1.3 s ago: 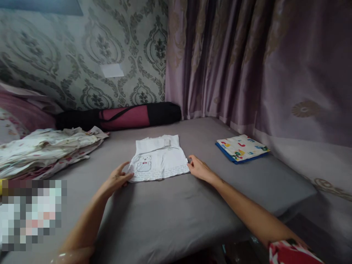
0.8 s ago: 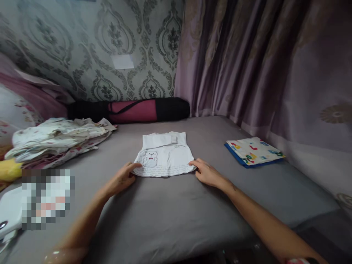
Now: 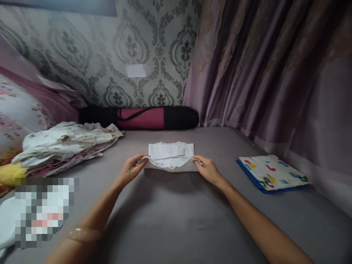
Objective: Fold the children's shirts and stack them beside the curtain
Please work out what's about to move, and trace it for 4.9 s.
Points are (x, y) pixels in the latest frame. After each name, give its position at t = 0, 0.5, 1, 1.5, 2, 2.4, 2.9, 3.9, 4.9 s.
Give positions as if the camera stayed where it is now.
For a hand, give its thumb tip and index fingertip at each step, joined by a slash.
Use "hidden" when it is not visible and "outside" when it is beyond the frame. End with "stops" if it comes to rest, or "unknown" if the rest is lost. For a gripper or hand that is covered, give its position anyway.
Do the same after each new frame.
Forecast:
white children's shirt with pocket: (171, 156) (171, 150) (171, 152) (171, 151) (171, 151) (171, 152) (171, 151) (172, 166) (172, 164)
left hand: (149, 160)/(151, 159) (153, 142)/(153, 141) (150, 143)/(148, 144) (151, 160)/(147, 160) (150, 159)/(147, 159) (148, 156)/(147, 158) (154, 152)/(151, 154) (149, 162)/(149, 158) (172, 167)/(172, 157)
right hand: (195, 161)/(190, 158) (190, 142)/(187, 140) (192, 144)/(192, 140) (189, 158)/(191, 158) (191, 157)/(191, 157) (193, 155)/(194, 158) (188, 150)/(190, 151) (198, 161)/(196, 156) (174, 167)/(172, 157)

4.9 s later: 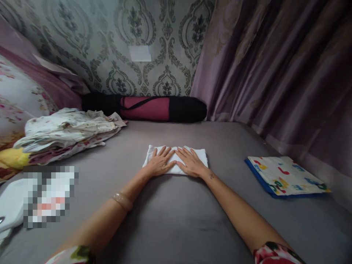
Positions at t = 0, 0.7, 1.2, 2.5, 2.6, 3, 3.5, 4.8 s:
left hand: (175, 163)/(175, 151) (170, 163)/(169, 151) (163, 160)/(161, 149) (152, 155)/(154, 149) (151, 154)/(154, 148) (147, 151)/(151, 145) (146, 150)/(150, 145) (172, 155)/(171, 148)
right hand: (177, 162)/(175, 151) (179, 161)/(179, 151) (188, 159)/(188, 150) (167, 159)/(170, 149) (167, 160)/(170, 150) (161, 156)/(164, 147) (153, 157)/(159, 148) (175, 158)/(175, 149)

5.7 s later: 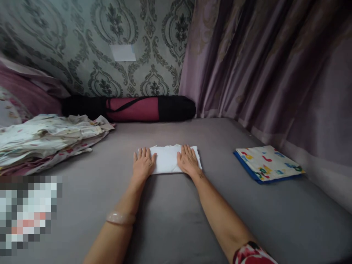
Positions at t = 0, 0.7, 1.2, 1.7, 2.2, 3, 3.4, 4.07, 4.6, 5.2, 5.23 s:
left hand: (155, 155)/(149, 149) (152, 155)/(145, 149) (167, 157)/(166, 150) (157, 151)/(154, 145) (148, 156)/(153, 149) (146, 152)/(148, 148) (146, 153)/(146, 154) (139, 166)/(147, 168) (165, 157)/(169, 149) (166, 157)/(166, 150) (166, 156)/(166, 149)
right hand: (178, 153)/(182, 145) (186, 152)/(191, 145) (170, 157)/(169, 149) (179, 150)/(181, 143) (188, 150)/(183, 145) (195, 150)/(193, 148) (200, 150)/(197, 148) (201, 165)/(191, 165) (171, 157)/(169, 145) stops

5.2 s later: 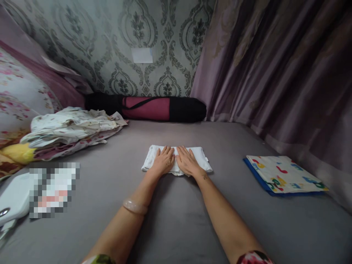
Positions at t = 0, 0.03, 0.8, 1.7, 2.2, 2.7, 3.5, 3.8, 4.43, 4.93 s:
left hand: (173, 156)/(174, 149) (173, 155)/(174, 148) (168, 151)/(165, 145) (162, 152)/(156, 145) (166, 154)/(162, 147) (166, 156)/(162, 149) (172, 156)/(171, 151) (168, 157)/(167, 153) (150, 154)/(145, 152) (155, 156)/(151, 159)
right hand: (178, 156)/(177, 148) (178, 155)/(178, 147) (186, 152)/(190, 145) (192, 152)/(197, 147) (191, 154)/(194, 146) (189, 156)/(192, 149) (177, 154)/(179, 148) (170, 157)/(171, 150) (206, 156)/(206, 154) (199, 160)/(199, 159)

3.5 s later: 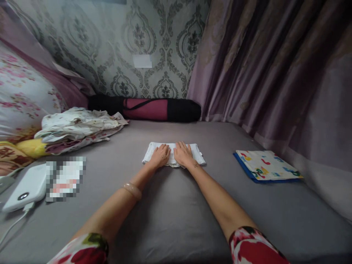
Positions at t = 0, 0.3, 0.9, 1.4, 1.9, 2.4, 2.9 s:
white children's shirt with pocket: (173, 154) (174, 155) (175, 155) (176, 156) (187, 153) (248, 156) (276, 158)
left hand: (169, 151)/(169, 147) (166, 152)/(165, 149) (150, 149)/(145, 148) (155, 152)/(151, 154) unknown
right hand: (175, 149)/(176, 144) (168, 152)/(169, 146) (200, 151)/(200, 149) (194, 155)/(194, 154) (203, 154)/(202, 151) (265, 153)/(260, 151) (298, 160)/(292, 152)

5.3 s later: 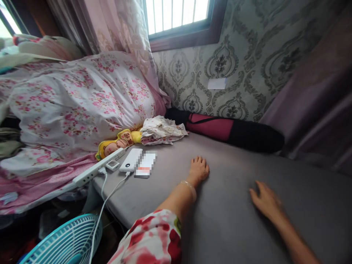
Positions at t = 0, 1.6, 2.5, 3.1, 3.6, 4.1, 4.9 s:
cream patterned children's shirt: (161, 126) (163, 120) (213, 160) (222, 172) (223, 174) (236, 191) (220, 204)
left hand: (208, 165)/(205, 161) (178, 113)/(178, 110) (246, 139)/(249, 134) (247, 177)/(244, 167) (229, 178)/(235, 174) (229, 159)/(228, 156) (210, 170)/(210, 170)
right hand: (255, 190)/(255, 179) (215, 183)/(216, 176) (235, 176)/(231, 178) (275, 172)/(260, 171) (268, 175)/(268, 171) (294, 183)/(285, 184) (244, 196)/(240, 192)

